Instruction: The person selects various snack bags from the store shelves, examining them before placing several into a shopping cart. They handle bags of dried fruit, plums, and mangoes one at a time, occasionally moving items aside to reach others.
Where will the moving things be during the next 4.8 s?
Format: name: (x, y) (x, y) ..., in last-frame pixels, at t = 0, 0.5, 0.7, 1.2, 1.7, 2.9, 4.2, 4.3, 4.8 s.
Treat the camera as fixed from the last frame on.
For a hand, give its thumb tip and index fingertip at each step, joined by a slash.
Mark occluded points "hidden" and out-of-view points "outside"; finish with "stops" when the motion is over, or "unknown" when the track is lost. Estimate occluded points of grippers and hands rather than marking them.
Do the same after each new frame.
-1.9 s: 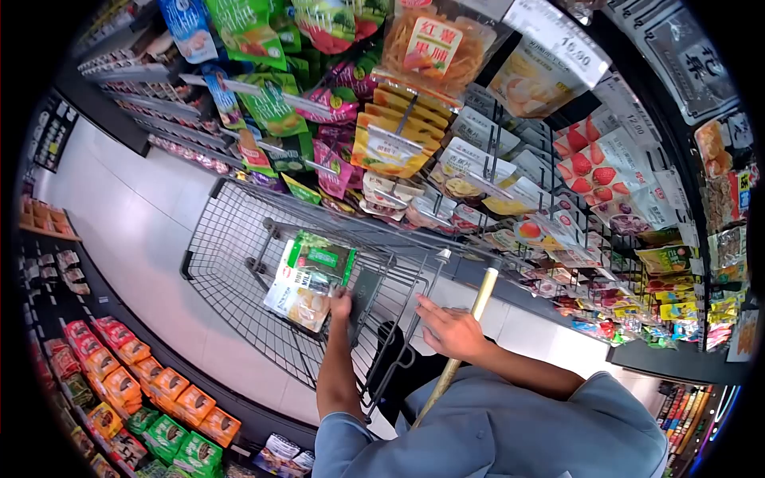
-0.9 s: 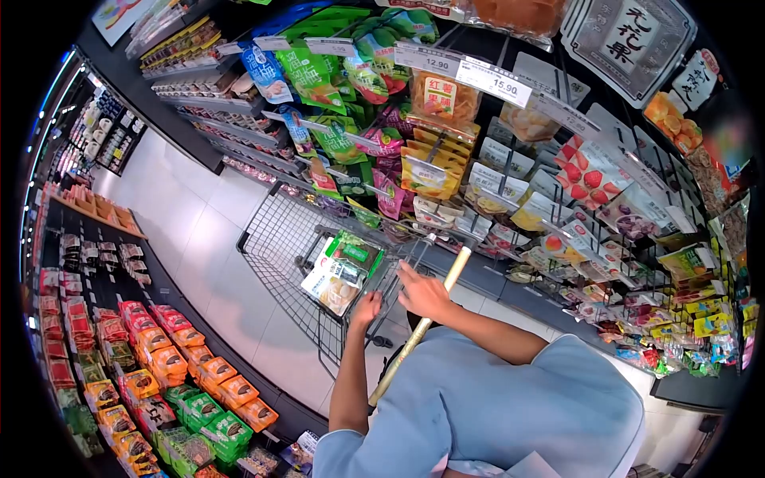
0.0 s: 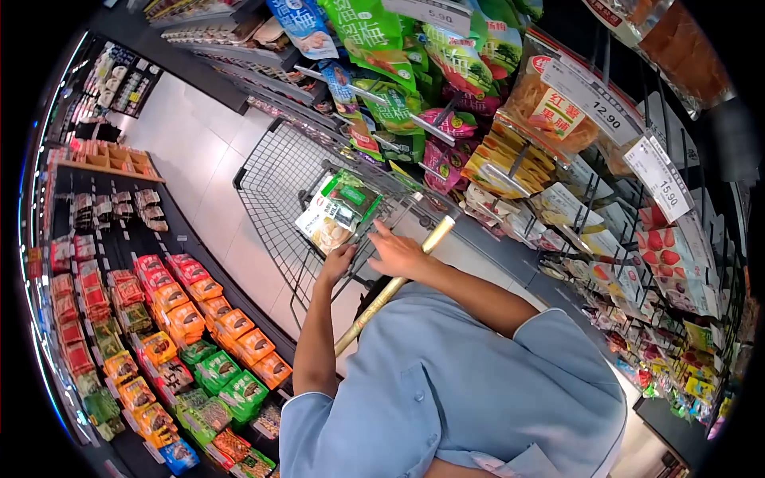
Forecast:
wire shopping cart with gold handle: (327, 215) (318, 203) (312, 197) (303, 190) (303, 190) (303, 190) (303, 190) (303, 190) (295, 182)
blue plum snack bag: (304, 22) (304, 22) (304, 22) (304, 22) (312, 21) (289, 192) (296, 198) stops
left hand: (353, 246)/(355, 248) (338, 231)/(338, 233) (332, 227)/(334, 228) (282, 94)/(279, 100) (295, 35)/(280, 26) (277, 195)/(282, 195) (312, 208)/(314, 211) (310, 209)/(311, 211) (308, 216)/(310, 217)
right hand: (374, 262)/(377, 239) (364, 226)/(364, 203) (355, 218)/(352, 196) (332, 182)/(334, 173) (308, 57)/(332, 39) (301, 196)/(308, 182) (303, 197)/(307, 184) (306, 200)/(309, 186) (310, 205)/(311, 188)

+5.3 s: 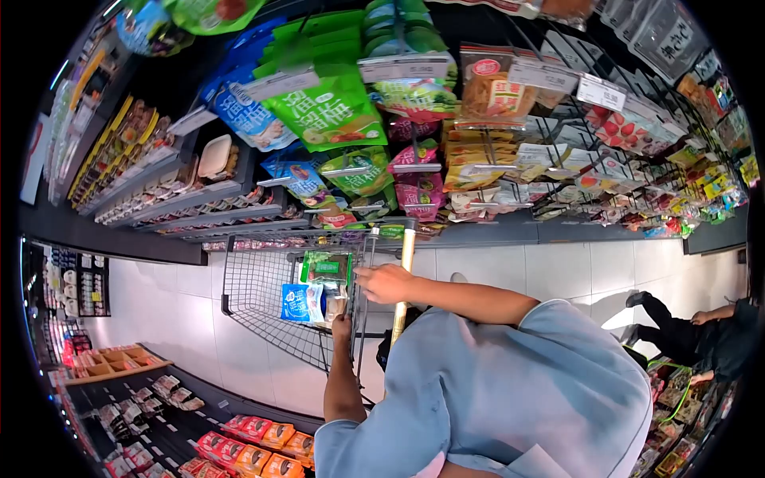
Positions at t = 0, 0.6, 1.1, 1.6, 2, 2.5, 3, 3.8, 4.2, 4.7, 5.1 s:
wire shopping cart with gold handle: (311, 292) (327, 296) (339, 301) (339, 301) (339, 301) (339, 301) (339, 301) (339, 301) (339, 301) (386, 311) (404, 312)
clear bag of dried sweet potato strips: (500, 91) (500, 91) (500, 91) (504, 117) (527, 151) (414, 262) (342, 291) (337, 273) stops
left hand: (347, 312)/(346, 314) (355, 313)/(356, 314) (493, 145)/(458, 119) (516, 147)/(495, 130) (553, 214)/(518, 186) (428, 300)/(406, 284) (334, 292)/(330, 295) (347, 274)/(347, 273) (424, 308)/(409, 298) (452, 319)/(445, 306) (478, 313)/(469, 301)
right hand: (369, 293)/(363, 282) (397, 297)/(387, 288) (532, 120)/(547, 108) (542, 139)/(536, 133) (572, 179)/(559, 171) (445, 269)/(441, 263) (405, 287)/(399, 278) (410, 283)/(408, 277) (438, 306)/(440, 303) (484, 330)/(484, 322) (512, 320)/(512, 314)

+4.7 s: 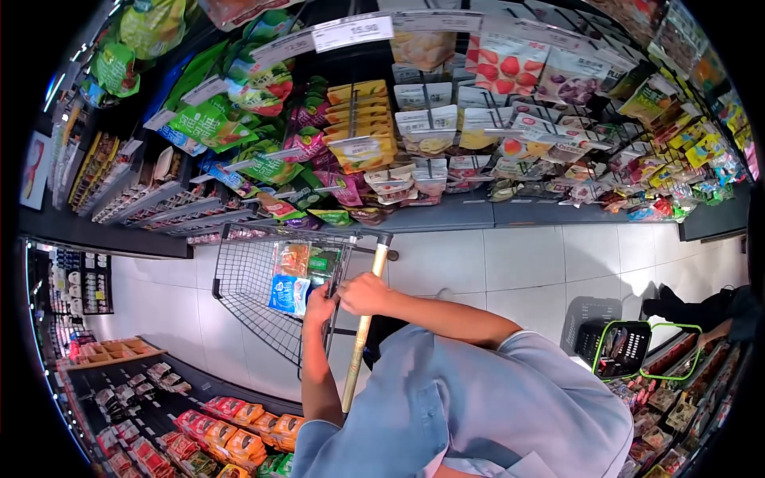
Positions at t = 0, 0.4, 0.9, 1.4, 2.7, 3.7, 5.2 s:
wire shopping cart with gold handle: (299, 287) (314, 288) (313, 277) (313, 277) (313, 277) (313, 277) (358, 269)
yellow dried fruit bag: (362, 153) (362, 153) (362, 153) (366, 152) (319, 213) (320, 265) (384, 243)
left hand: (339, 293)/(335, 280) (365, 289)/(359, 277) (363, 274)/(355, 260) (355, 162)/(332, 154) (320, 232)/(311, 226) (330, 270)/(329, 271) (390, 265)/(394, 271)
right hand: (346, 302)/(349, 294) (377, 295)/(381, 289) (372, 261)/(368, 257) (381, 158)/(394, 143) (327, 190)/(322, 190) (337, 252)/(335, 247) (459, 259)/(461, 252)

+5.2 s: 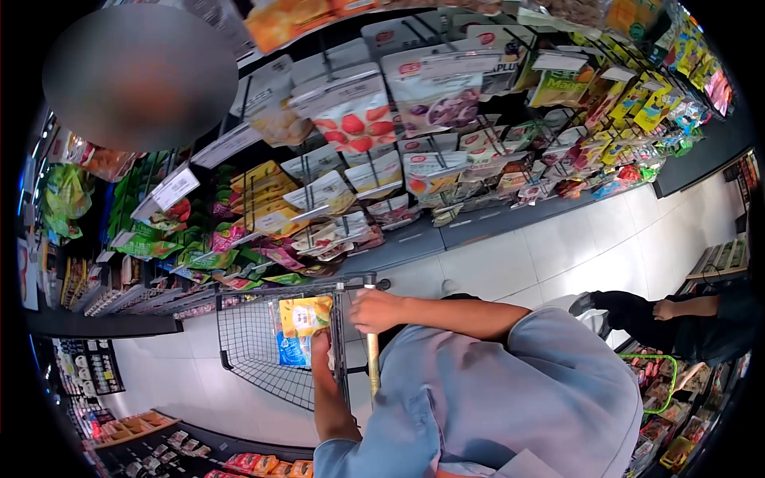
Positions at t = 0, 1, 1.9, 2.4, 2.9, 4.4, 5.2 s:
wire shopping cart with gold handle: (293, 341) (320, 341) (320, 341) (320, 341) (320, 341) (315, 334) (325, 340)
white and purple dried bayberry bag: (438, 93) (430, 89) (399, 230) (309, 334) (330, 346) hidden hidden
left hand: (326, 328)/(332, 332) (428, 122)/(399, 114) (411, 270)/(392, 257) (329, 348)/(323, 346) (346, 354)/(340, 354) (367, 264)/(363, 269) (562, 94)/(536, 79)
right hand: (361, 328)/(363, 321) (466, 112)/(461, 100) (438, 242)/(438, 246) (363, 320)/(352, 306) (361, 323)/(351, 316) (442, 313)/(426, 311) (573, 111)/(586, 99)

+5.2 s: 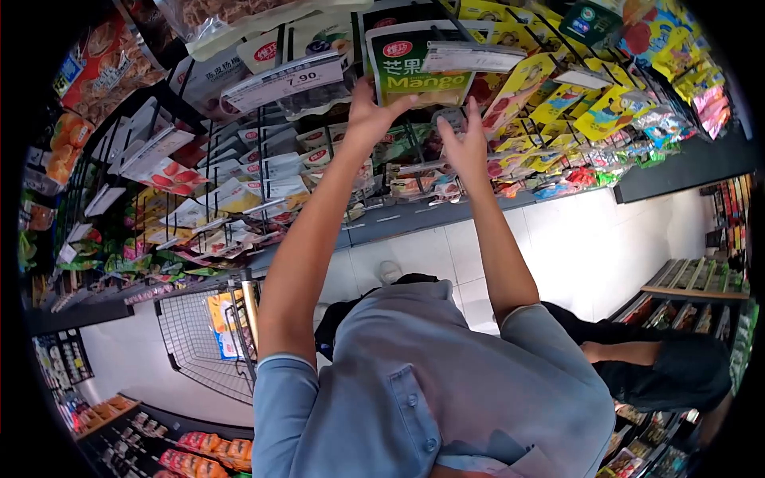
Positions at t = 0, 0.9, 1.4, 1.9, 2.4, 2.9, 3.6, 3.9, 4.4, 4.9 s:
wire shopping cart with gold handle: (215, 335) (215, 335) (215, 335) (215, 335) (215, 335) (215, 335) (215, 335) (215, 335) (206, 337) (196, 336)
green and yellow dried mango bag: (421, 68) (439, 147) (270, 277) (240, 324) (250, 338) (208, 341) stops
left hand: (412, 96)/(384, 77) (406, 227)/(388, 206) (243, 330)/(233, 321) (211, 343)/(212, 343) (223, 348)/(223, 348) (244, 343)/(247, 342) (232, 347)/(234, 346) (225, 348)/(228, 350) (210, 346)/(211, 347) (141, 284)/(134, 282)
right hand: (441, 117)/(473, 97) (466, 200)/(451, 169) (251, 303)/(248, 293) (222, 325)/(214, 312) (219, 324)/(212, 314) (211, 329)/(208, 321) (200, 334)/(203, 329) (200, 334)/(198, 327) (190, 328)/(185, 318) (156, 304)/(157, 299)

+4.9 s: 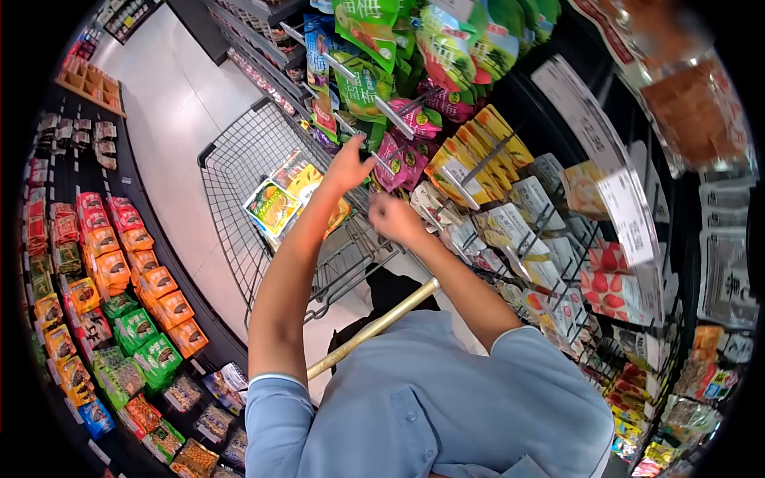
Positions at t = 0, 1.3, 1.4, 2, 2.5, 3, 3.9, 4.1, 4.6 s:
wire shopping cart with gold handle: (299, 213) (299, 213) (299, 213) (299, 213) (299, 213) (299, 213) (312, 248) (325, 272) (392, 334)
pink plum snack bag: (393, 163) (377, 183) (347, 191) (302, 198) (295, 205) (295, 205) (295, 205) (295, 205) hidden
left hand: (375, 159)/(361, 134) (306, 167)/(308, 168) (286, 180)/(290, 181) (280, 187)/(280, 187) (294, 200)/(297, 203) (322, 236)/(315, 227) (364, 309)/(363, 288) (371, 321)/(371, 300) (443, 335)/(449, 318)
right hand: (373, 213)/(373, 203) (342, 171)/(361, 148) (329, 193)/(344, 161) (308, 223)/(305, 204) (307, 229)/(311, 223) (326, 259)/(333, 254) (381, 336)/(386, 334) (392, 348)/(397, 347) (484, 361)/(483, 354)

